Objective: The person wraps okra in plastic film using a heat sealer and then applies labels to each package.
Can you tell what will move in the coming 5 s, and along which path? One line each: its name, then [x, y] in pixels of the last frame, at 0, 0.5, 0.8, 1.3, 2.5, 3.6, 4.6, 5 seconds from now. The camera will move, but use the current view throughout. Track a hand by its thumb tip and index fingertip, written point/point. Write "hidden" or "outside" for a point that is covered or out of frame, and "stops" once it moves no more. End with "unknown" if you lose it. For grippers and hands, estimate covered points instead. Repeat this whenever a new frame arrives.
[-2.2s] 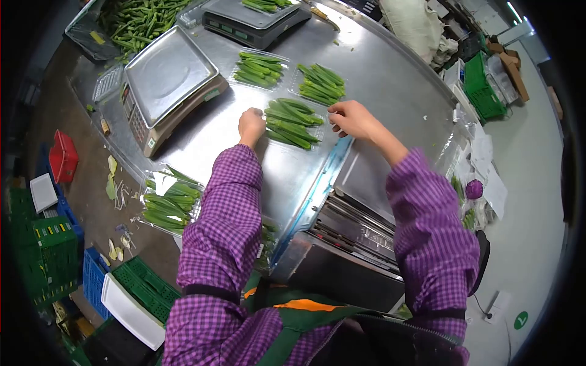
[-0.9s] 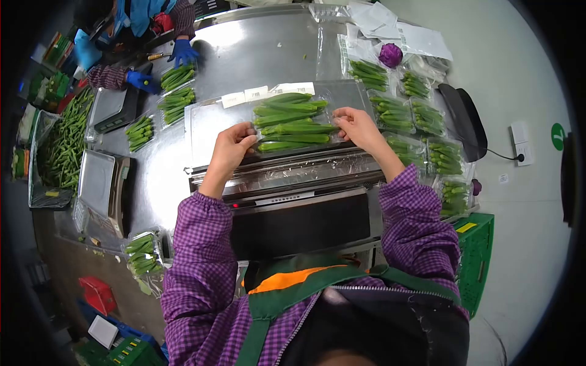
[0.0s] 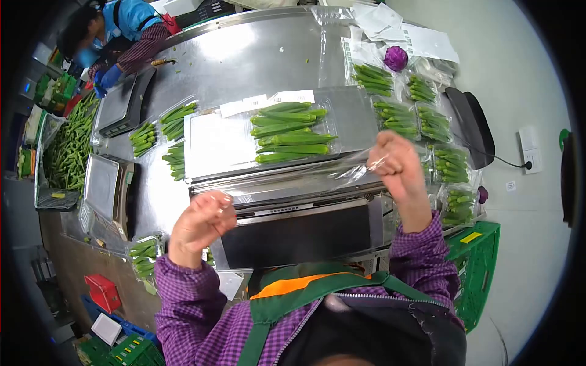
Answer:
clear tray of okra: [292, 133] [289, 128] [296, 170] [307, 252] [323, 295] [343, 233] stops
clear tray of okra: [146, 256] [146, 256] [146, 256] [146, 256] [146, 256] [146, 256] [251, 243] [263, 246]
clear plastic film: [302, 181] [290, 132] [297, 174] [306, 252] [323, 295] hidden hidden hidden
left hand: [214, 200]/[227, 206] [247, 101]/[253, 112] [245, 155]/[266, 163] [264, 240]/[276, 250] [268, 304]/[274, 280] [133, 271]/[136, 277] [220, 266]/[221, 257] [218, 259]/[219, 257]
right hand: [389, 143]/[378, 140] [325, 95]/[326, 93] [341, 147]/[336, 162] [342, 233]/[339, 243] [331, 291]/[310, 289] [385, 229]/[391, 215] [367, 288]/[364, 287] [352, 274]/[351, 271]

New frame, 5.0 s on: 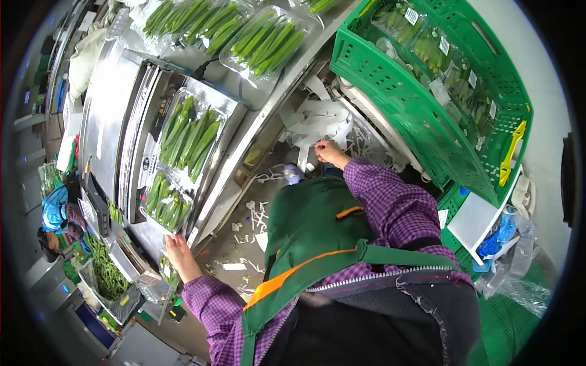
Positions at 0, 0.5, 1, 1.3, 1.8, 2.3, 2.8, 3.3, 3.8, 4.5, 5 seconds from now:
long white strip of labels: [311, 124] [290, 121] [313, 164] [314, 186] [346, 210] [291, 195] [289, 214] [292, 211] [252, 238] [205, 249] [206, 274]
left hand: [165, 237]/[169, 234] [262, 223]/[262, 220] [304, 154]/[309, 153] [273, 151]/[269, 149] [319, 196]/[322, 182] [297, 202]/[316, 198] [263, 193]/[268, 182] [244, 200]/[252, 191] [239, 232]/[253, 223] [198, 244]/[204, 235] [190, 269]/[203, 263]
right hand: [314, 150]/[313, 147] [291, 134]/[295, 127] [315, 196]/[311, 188] [355, 237]/[347, 229] [382, 241]/[364, 238] [294, 109]/[289, 109] [320, 235]/[314, 227] [352, 211]/[344, 202] [261, 242]/[252, 239] [212, 256]/[208, 255] [163, 214]/[162, 204]

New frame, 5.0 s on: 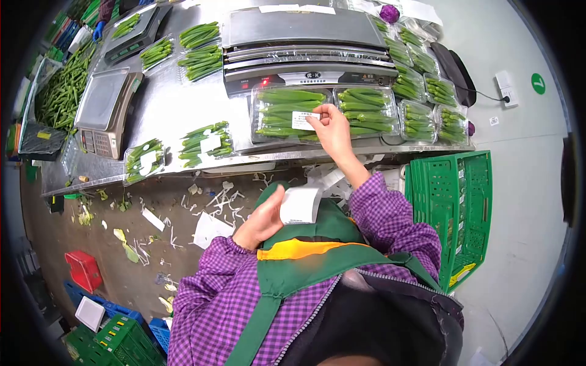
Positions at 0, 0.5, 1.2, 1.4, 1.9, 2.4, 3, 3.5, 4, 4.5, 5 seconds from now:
long white strip of labels: [300, 204] [307, 175] [360, 169] [361, 178] [372, 178] [396, 154] [425, 164] [430, 153] [432, 144] [444, 152] [430, 134]
white printed label: hidden hidden hidden [395, 131] [384, 118] stops
white printed label: hidden hidden hidden hidden hidden [415, 155] [427, 128] stops
white printed label: hidden hidden hidden hidden hidden hidden hidden [433, 161] [465, 133] [463, 130] [463, 128]
left hand: [282, 185]/[305, 192] [299, 169]/[310, 170] [348, 159]/[353, 162] [353, 159]/[361, 164] [368, 165]/[372, 170] [389, 138]/[393, 142] [426, 159]/[425, 168] [420, 139]/[423, 143] [429, 128]/[429, 134] [448, 153]/[444, 164] [421, 127]/[424, 130]
right hand: [308, 119]/[315, 114] [323, 193]/[315, 171] [380, 179]/[378, 174] [407, 128]/[404, 125] [400, 157]/[394, 139] [434, 152]/[434, 148] [438, 128]/[443, 120] [439, 162]/[437, 153] [470, 133]/[469, 130] [463, 129]/[468, 123] [442, 141]/[441, 136]

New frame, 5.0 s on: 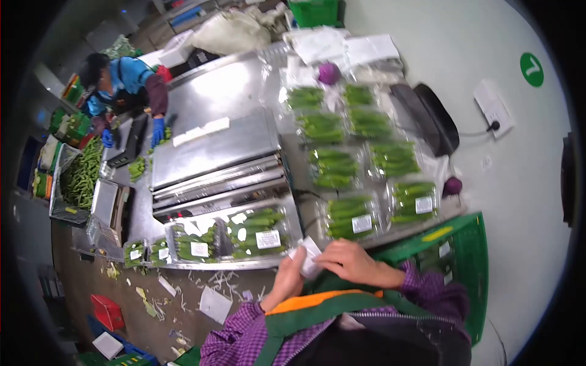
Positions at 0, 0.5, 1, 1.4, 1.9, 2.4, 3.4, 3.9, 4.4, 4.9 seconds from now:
long white strip of labels: [308, 257] [313, 272] [307, 264] [319, 254] [319, 265] [312, 256] [326, 254] [309, 250] [287, 268] [299, 272]
white printed label: hidden hidden hidden [326, 263] [403, 161] stops
white printed label: hidden hidden hidden hidden hidden hidden hidden hidden [328, 156] [330, 127]
left hand: [300, 249]/[311, 249] [299, 251]/[318, 257] [301, 254]/[309, 254] [306, 239]/[319, 240] [303, 244]/[321, 255] [305, 245]/[315, 246] [307, 245]/[325, 251] [295, 242]/[305, 242] [271, 255]/[286, 255] [294, 266]/[307, 269]
right hand: [323, 266]/[320, 261] [355, 172]/[355, 172] [338, 207]/[333, 198] [333, 259]/[329, 252] [407, 156]/[409, 154] [362, 207]/[354, 195] [380, 120]/[386, 119] [329, 245]/[315, 236] [336, 149]/[333, 146] [329, 129]/[334, 120]

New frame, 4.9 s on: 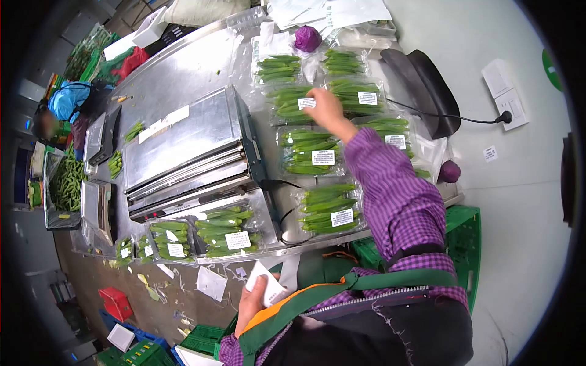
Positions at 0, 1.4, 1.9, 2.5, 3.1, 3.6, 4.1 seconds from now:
long white strip of labels: [266, 284] [260, 277] [269, 263] [266, 262] [269, 262] [268, 271] [271, 298]
white printed label: hidden hidden hidden [347, 85] [353, 60] [337, 63] hidden
left hand: [260, 278]/[275, 278] [258, 275]/[259, 272] [251, 250]/[270, 247] [249, 251]/[259, 251] [273, 259]/[272, 260] [277, 277]/[281, 281] [276, 301]/[273, 295]
right hand: [304, 108]/[310, 96] [289, 69]/[296, 60] [281, 265]/[270, 260] [349, 86]/[347, 83] [355, 65]/[357, 59] [314, 100]/[312, 93] [259, 305]/[261, 294]

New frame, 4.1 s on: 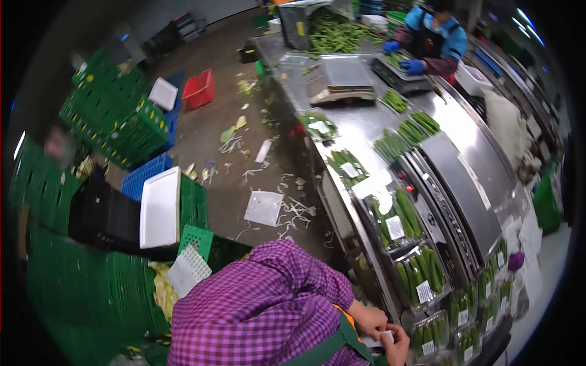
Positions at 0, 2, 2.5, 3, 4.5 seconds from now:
sheet of small green stickers: [190, 271] [159, 290] [120, 323] [81, 356] outside
left hand: [376, 340]/[374, 333] [237, 341]/[240, 338] [201, 335]/[204, 332] outside outside
right hand: [385, 335]/[388, 329] [216, 275]/[212, 270] [194, 308]/[195, 310] [184, 350]/[183, 357] outside

